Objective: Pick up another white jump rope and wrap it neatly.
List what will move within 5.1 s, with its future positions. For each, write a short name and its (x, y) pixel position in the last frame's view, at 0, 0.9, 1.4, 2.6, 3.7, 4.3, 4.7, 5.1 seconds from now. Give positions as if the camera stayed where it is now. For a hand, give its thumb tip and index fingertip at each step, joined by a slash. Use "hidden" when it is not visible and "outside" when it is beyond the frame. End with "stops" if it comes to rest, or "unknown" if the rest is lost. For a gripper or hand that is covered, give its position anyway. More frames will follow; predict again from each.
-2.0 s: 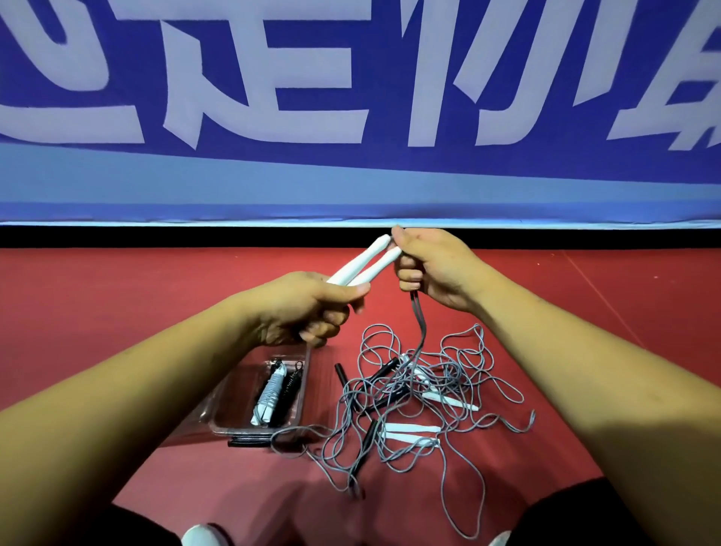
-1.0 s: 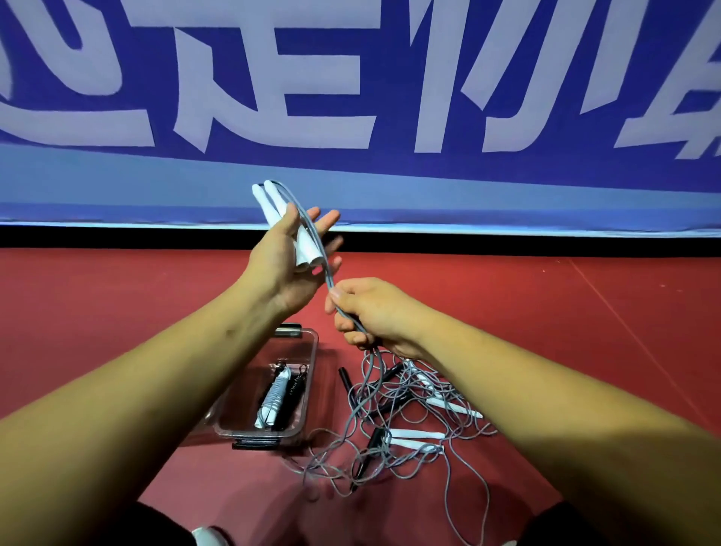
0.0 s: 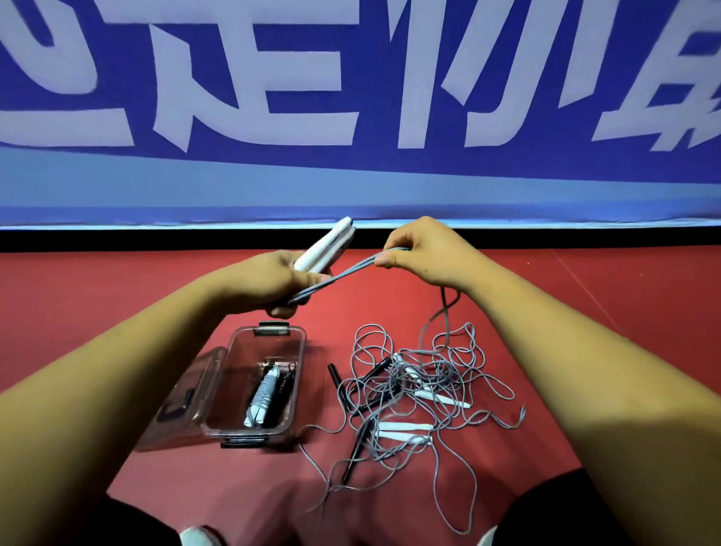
gray jump rope with white handles: (321, 256) (314, 315) (293, 220) (341, 331) (275, 268) (341, 326) (339, 281) (318, 247)
left hand: (330, 277)/(316, 284) (288, 339)/(287, 327) (292, 253)/(284, 244) (330, 342)/(330, 332) (265, 289)/(264, 268) (346, 347)/(320, 332) (350, 307)/(358, 251) (334, 266)/(317, 256)
right hand: (372, 260)/(384, 266) (365, 267)/(371, 273) (344, 282)/(337, 298) (360, 256)/(374, 271) (314, 310)/(313, 316) (354, 267)/(364, 260) (381, 284)/(364, 283) (341, 289)/(346, 293)

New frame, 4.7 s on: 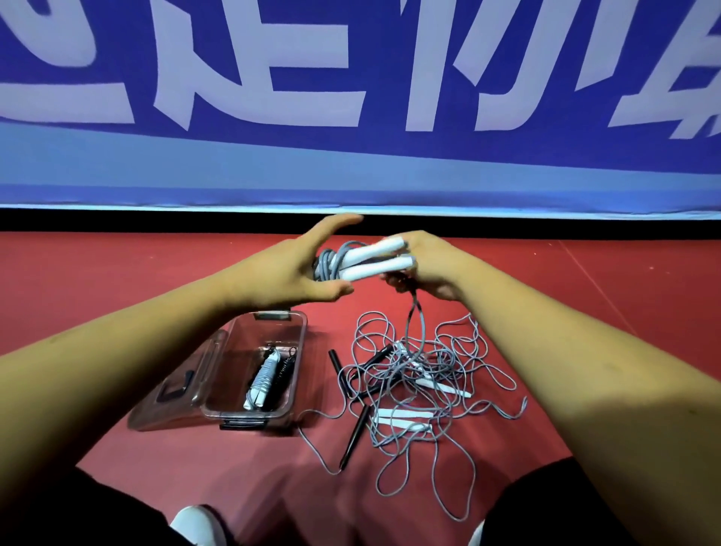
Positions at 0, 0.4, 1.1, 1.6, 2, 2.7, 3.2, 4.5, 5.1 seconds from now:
gray jump rope with white handles: (341, 262) (320, 226) (321, 292) (343, 281) (328, 232) (310, 258) (340, 286) (322, 281) (331, 236)
left hand: (353, 289)/(362, 231) (337, 246)/(319, 236) (304, 307)/(306, 290) (351, 307)/(337, 290) (340, 245)/(342, 237) (293, 281)/(294, 250) (344, 309)/(323, 299) (322, 306)/(305, 292) (345, 251)/(361, 216)
right hand: (384, 267)/(367, 266) (343, 270)/(348, 275) (337, 243)/(344, 250) (374, 250)/(378, 265) (357, 263)/(357, 285) (327, 269)/(349, 282) (343, 256)/(354, 258) (337, 233)/(337, 235) (353, 256)/(347, 279)

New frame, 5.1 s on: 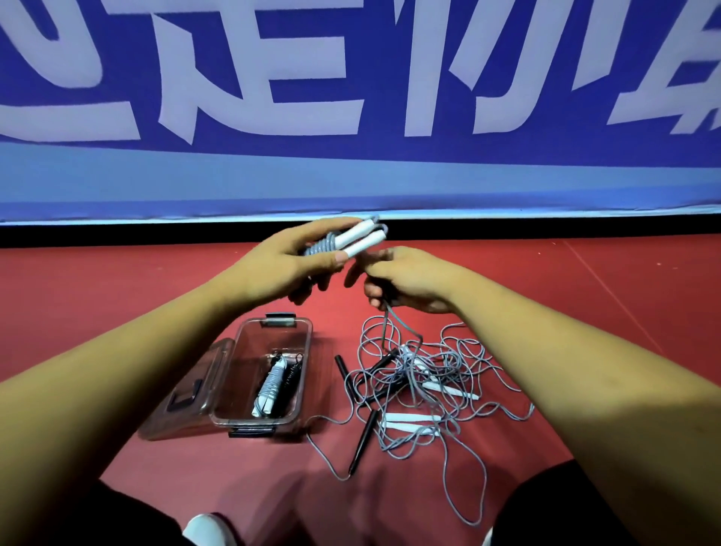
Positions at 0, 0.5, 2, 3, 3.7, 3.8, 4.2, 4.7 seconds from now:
gray jump rope with white handles: (332, 243) (304, 250) (319, 286) (292, 223) (341, 288) (342, 280) (318, 238) (314, 280)
left hand: (346, 258)/(360, 224) (296, 271)/(298, 247) (309, 306)/(312, 298) (316, 232)/(303, 228) (368, 309)/(317, 300) (370, 298)/(340, 300) (344, 246)/(350, 236) (320, 287)/(319, 271)
right hand: (354, 262)/(349, 285) (321, 264)/(334, 272) (327, 264)/(335, 265) (340, 264)/(342, 268) (342, 250)/(353, 256) (346, 245)/(363, 256) (348, 265)/(352, 292) (330, 292)/(344, 302)

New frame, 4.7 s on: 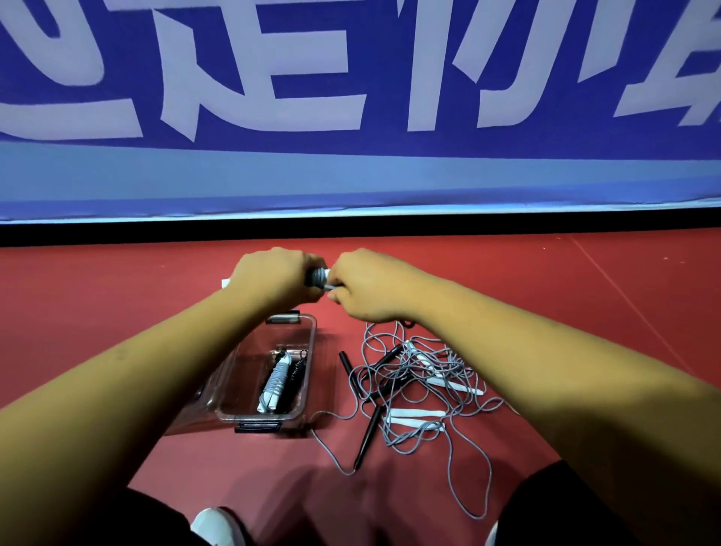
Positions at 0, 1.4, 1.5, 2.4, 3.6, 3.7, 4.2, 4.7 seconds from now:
gray jump rope with white handles: (318, 277) (321, 297) (322, 305) (325, 234) (306, 258) (307, 258) (311, 265) (299, 274)
left hand: (324, 284)/(322, 268) (334, 317)/(328, 306) (331, 328)/(322, 317) (357, 247)/(349, 215) (319, 195)/(355, 214) (319, 198)/(351, 222) (336, 204)/(365, 228) (330, 220)/(349, 255)
right hand: (334, 289)/(348, 298) (331, 289)/(339, 286) (329, 297)/(339, 300) (353, 228)/(373, 223) (354, 200)/(354, 192) (355, 207)/(347, 198) (360, 210)/(344, 182) (347, 230)/(340, 225)

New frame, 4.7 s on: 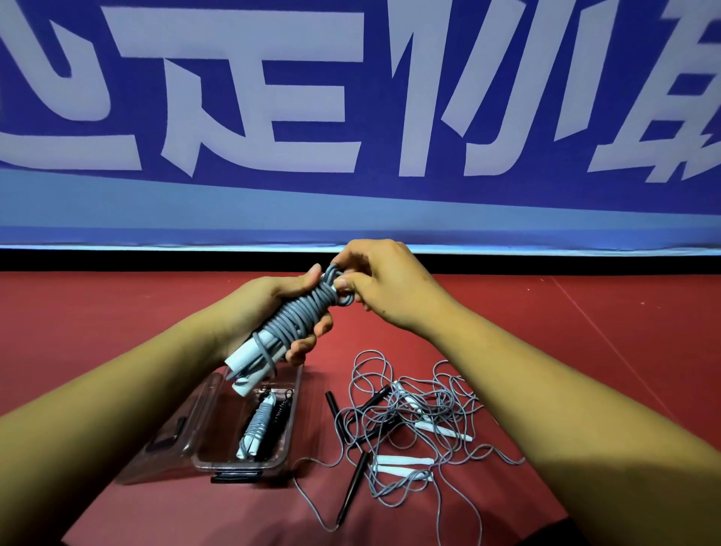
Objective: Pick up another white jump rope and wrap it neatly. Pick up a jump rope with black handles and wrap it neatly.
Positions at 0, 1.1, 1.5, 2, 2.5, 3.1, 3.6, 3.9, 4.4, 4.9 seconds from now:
gray jump rope with white handles: (293, 321) (296, 308) (298, 302) (300, 306) (299, 307) (289, 305) (284, 321) (267, 326) (260, 391) (282, 424)
left hand: (326, 269)/(343, 303) (321, 246)/(351, 277) (315, 242)/(352, 263) (324, 237)/(350, 269) (334, 240)/(350, 272) (317, 253)/(344, 282) (295, 280)/(318, 299) (264, 315)/(264, 301) (255, 382)/(257, 368) (264, 382)/(270, 378)
right hand: (341, 278)/(335, 273) (344, 249)/(359, 243) (355, 242)/(355, 223) (349, 255)/(340, 254) (346, 248)/(330, 225) (339, 273)/(324, 249) (314, 274)/(305, 268) (269, 317)/(272, 310) (264, 391)/(265, 383) (315, 380)/(308, 382)

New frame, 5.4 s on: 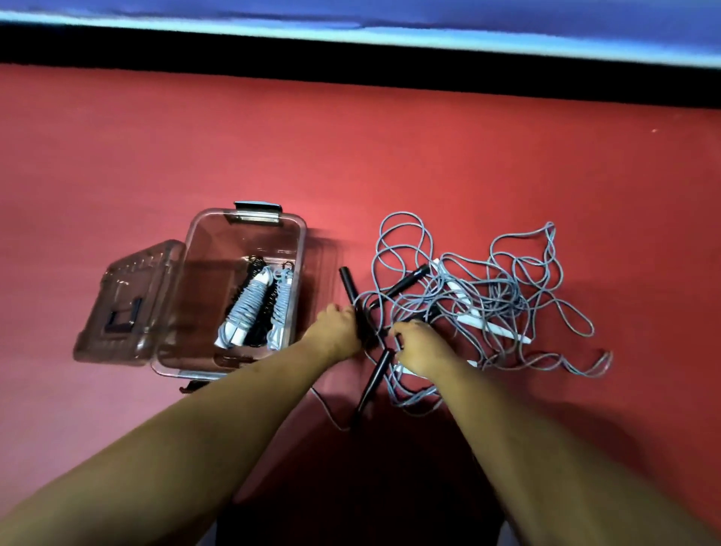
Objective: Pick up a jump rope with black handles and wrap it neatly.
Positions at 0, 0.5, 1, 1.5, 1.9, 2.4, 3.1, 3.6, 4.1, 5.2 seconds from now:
gray jump rope with black handles: (373, 383) (368, 391) (372, 390) (169, 462) (11, 426) (215, 243) outside hidden hidden hidden
left hand: (371, 338)/(348, 328) (343, 371)/(343, 358) (395, 313)/(392, 330) (283, 247)/(276, 268) (237, 172)/(271, 208) (371, 169)/(378, 81) (81, 172)/(102, 178) unknown
right hand: (400, 354)/(389, 340) (412, 358)/(404, 348) (407, 324)/(414, 325) unknown

